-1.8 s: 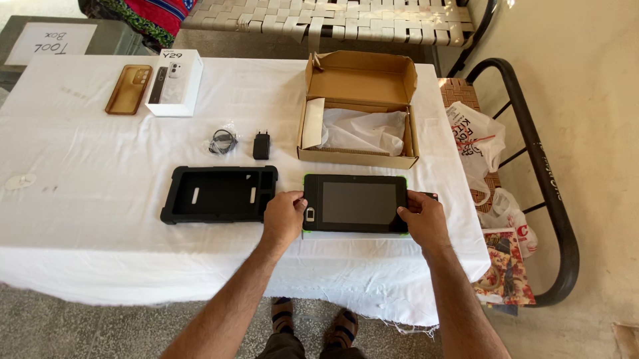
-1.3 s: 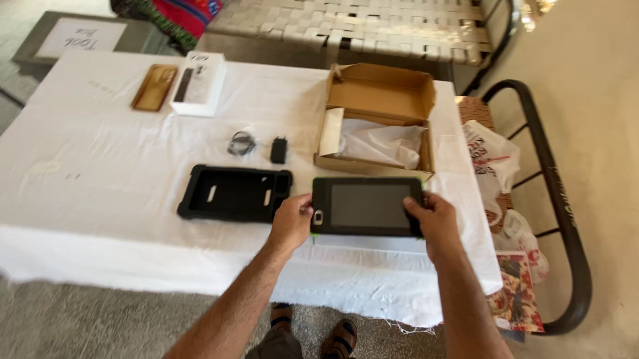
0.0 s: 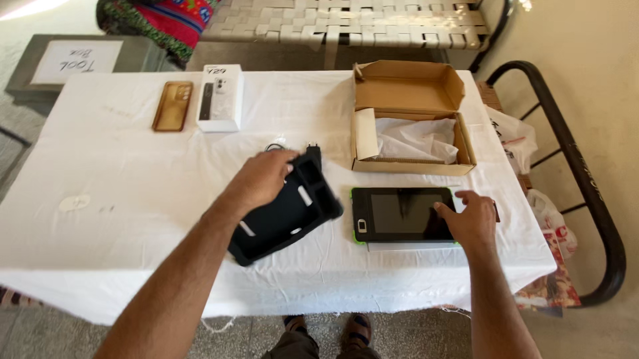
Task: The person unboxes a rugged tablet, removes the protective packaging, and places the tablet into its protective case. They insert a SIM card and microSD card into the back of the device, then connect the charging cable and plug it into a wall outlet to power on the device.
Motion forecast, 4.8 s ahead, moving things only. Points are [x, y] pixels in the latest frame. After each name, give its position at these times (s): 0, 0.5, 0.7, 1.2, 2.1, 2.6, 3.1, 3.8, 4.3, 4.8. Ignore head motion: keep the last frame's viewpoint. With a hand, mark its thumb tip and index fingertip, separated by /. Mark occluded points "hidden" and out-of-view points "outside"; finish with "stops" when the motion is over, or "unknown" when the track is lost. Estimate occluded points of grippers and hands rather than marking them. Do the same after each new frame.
black tablet with green corners: [403, 214] [406, 221] [406, 221] [406, 221] [408, 207] [320, 195] [309, 205] [295, 217] [289, 218] [283, 222]
black rugged tablet case: [287, 209] [279, 207] [284, 211] [302, 221] [284, 222] [285, 221] [289, 225] [284, 229] [294, 222] [292, 225]
left hand: [290, 167]/[299, 156] [236, 207]/[208, 200] [239, 221]/[223, 219] [287, 219]/[265, 203] [360, 220]/[333, 188] [262, 224]/[243, 224] [255, 221]/[246, 225] [254, 201]/[247, 204] [255, 191]/[260, 195] [254, 182]/[258, 183]
right hand: [437, 206]/[456, 196] [324, 199]/[318, 185] [324, 193]/[320, 176] [344, 200]/[348, 179] [437, 192]/[437, 189] [357, 182]/[361, 176] [347, 195]/[354, 176] [320, 208]/[331, 192] [316, 223]/[304, 185] [312, 228]/[296, 186]

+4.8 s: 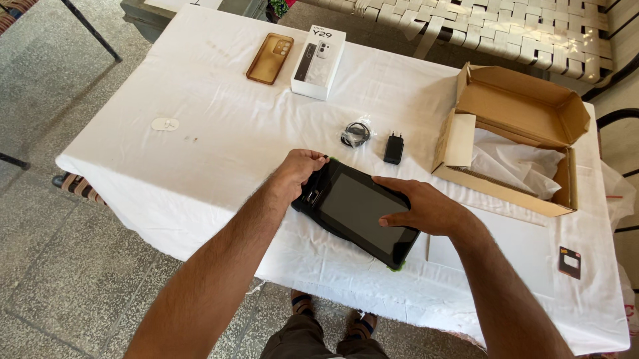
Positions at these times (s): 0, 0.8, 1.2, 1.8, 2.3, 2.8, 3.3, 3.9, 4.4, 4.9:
black tablet with green corners: [361, 211] [353, 208] [354, 209] [350, 206] [351, 207] [357, 197] [356, 202] [361, 206] [361, 216] [363, 214]
black rugged tablet case: [347, 212] [347, 210] [350, 211] [347, 207] [346, 207] [352, 197] [351, 201] [355, 188] [358, 187] [360, 194]
left hand: [327, 158]/[329, 160] [311, 159]/[314, 157] [317, 161]/[327, 158] [308, 178]/[310, 175] [341, 255]/[354, 201] [348, 226]/[352, 201] [351, 251]/[354, 202] [362, 205]/[356, 174] [367, 212]/[351, 189] [365, 215]/[349, 189]
right hand: [377, 225]/[372, 177] [375, 222]/[369, 184] [374, 214]/[370, 182] [378, 261]/[372, 179] [381, 261]/[379, 184] [385, 242]/[411, 194] [387, 221]/[404, 197] [405, 209]/[402, 188] [397, 212]/[401, 197] [403, 211]/[402, 191]

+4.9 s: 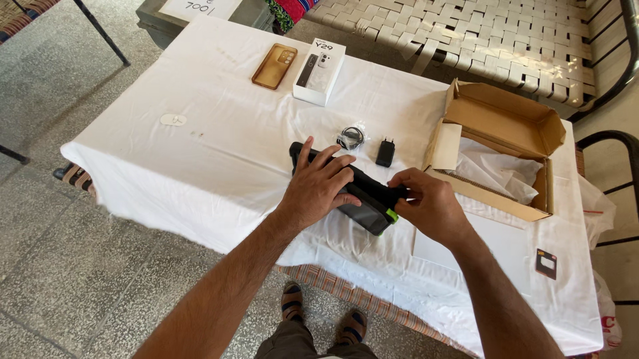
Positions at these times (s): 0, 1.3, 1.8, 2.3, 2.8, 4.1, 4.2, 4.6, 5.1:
black tablet with green corners: [356, 202] [386, 213] [409, 199] [420, 183] [434, 162] [426, 159] [423, 156] [411, 148] [413, 149]
black rugged tablet case: [354, 185] [389, 195] [407, 201] [409, 194] [420, 184] [425, 166] [425, 164] [414, 166] [416, 170]
left hand: [359, 205]/[345, 180] [394, 208]/[391, 163] [406, 233]/[417, 200] [410, 198]/[429, 166] [419, 175]/[443, 144] [429, 157]/[439, 118] [420, 148]/[409, 112] [407, 158]/[394, 136] [409, 162]/[404, 143]
right hand: [394, 202]/[393, 184] [415, 233]/[423, 203] [440, 221]/[446, 217] [422, 212]/[436, 206] [440, 193]/[447, 179] [456, 165]/[464, 139] [458, 159]/[467, 133] [432, 152]/[437, 133] [427, 153]/[429, 126]

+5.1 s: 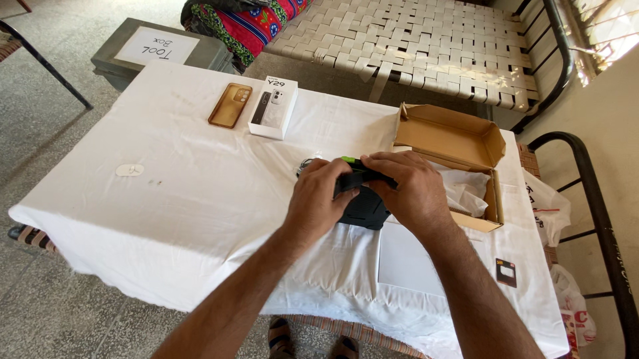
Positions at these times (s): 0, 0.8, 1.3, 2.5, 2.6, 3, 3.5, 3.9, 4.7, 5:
black tablet with green corners: [357, 179] [352, 182] [346, 186] [353, 207] [353, 207] [357, 206] [373, 199] [386, 202] [390, 205] [393, 204]
black rugged tablet case: [362, 199] [356, 204] [349, 209] [352, 218] [352, 219] [355, 219] [371, 217] [384, 218] [388, 223] [390, 219]
left hand: [356, 192]/[348, 174] [359, 197]/[348, 164] [353, 197]/[342, 179] [357, 211]/[353, 191] [363, 209]/[357, 189] [370, 210]/[367, 185] [379, 220]/[380, 171] [380, 204]/[382, 178] [382, 199]/[393, 176] [383, 197]/[392, 175]
right hand: [370, 183]/[367, 157] [370, 185]/[368, 172] [356, 195]/[361, 174] [368, 203]/[373, 184] [371, 202]/[375, 180] [374, 203]/[383, 177] [389, 198]/[403, 181] [403, 208]/[413, 190] [402, 217]/[420, 195] [401, 222]/[417, 198]

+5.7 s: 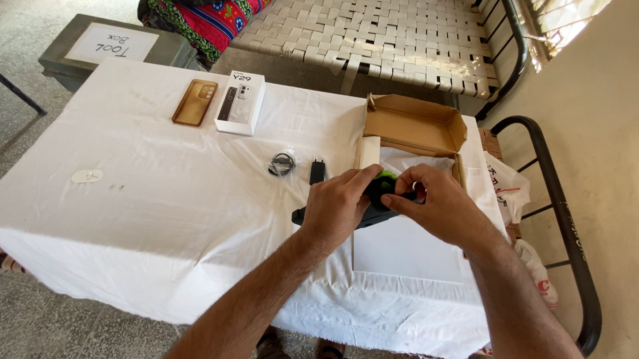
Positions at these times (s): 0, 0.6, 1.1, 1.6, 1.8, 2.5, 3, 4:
black tablet with green corners: [371, 191] [371, 195] [373, 194] [375, 192] [378, 193] [376, 202] [357, 196] [363, 194]
black rugged tablet case: [370, 206] [369, 210] [370, 211] [371, 209] [377, 210] [376, 209] [356, 201] [358, 193]
left hand: [368, 198]/[377, 169] [368, 196]/[373, 167] [370, 197]/[375, 171] [376, 194]/[379, 171] [382, 194]/[385, 173] [376, 210]/[375, 185] [305, 172]/[314, 179] [313, 188]/[323, 169]
right hand: [385, 201]/[401, 201] [380, 204]/[396, 201] [378, 214]/[388, 192] [385, 207]/[402, 186] [391, 199]/[411, 181] [386, 212]/[390, 188] [383, 219]/[390, 209] [422, 193]/[381, 193]

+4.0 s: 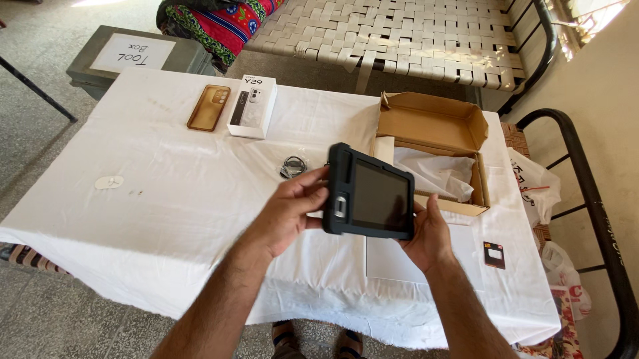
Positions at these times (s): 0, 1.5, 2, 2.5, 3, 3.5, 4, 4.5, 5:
black tablet with green corners: [373, 194] [320, 238] stops
black rugged tablet case: [368, 193] [319, 238] stops
black charging cable: [293, 168] [293, 168] [281, 162] [297, 149] [344, 159] [379, 161] [379, 179] [373, 176] [386, 167]
small clear plastic bag: [294, 166] [294, 166] [282, 162] [301, 151] [347, 160] [412, 167] [411, 169] [403, 163] [395, 158]
left hand: [321, 190]/[332, 170] [274, 187]/[269, 189] [272, 173]/[269, 174] [289, 150]/[289, 146] [340, 156]/[342, 148] [371, 162]/[375, 154] [372, 174]/[387, 176] [369, 172]/[381, 171] [377, 158]/[382, 155]
right hand: [437, 191]/[394, 192] [354, 206]/[362, 199] [290, 159]/[302, 153] [321, 152]/[319, 154] [364, 160]/[363, 159] [431, 159]/[433, 156] [416, 170]/[415, 162] [388, 174]/[383, 165] [407, 165]/[400, 162]

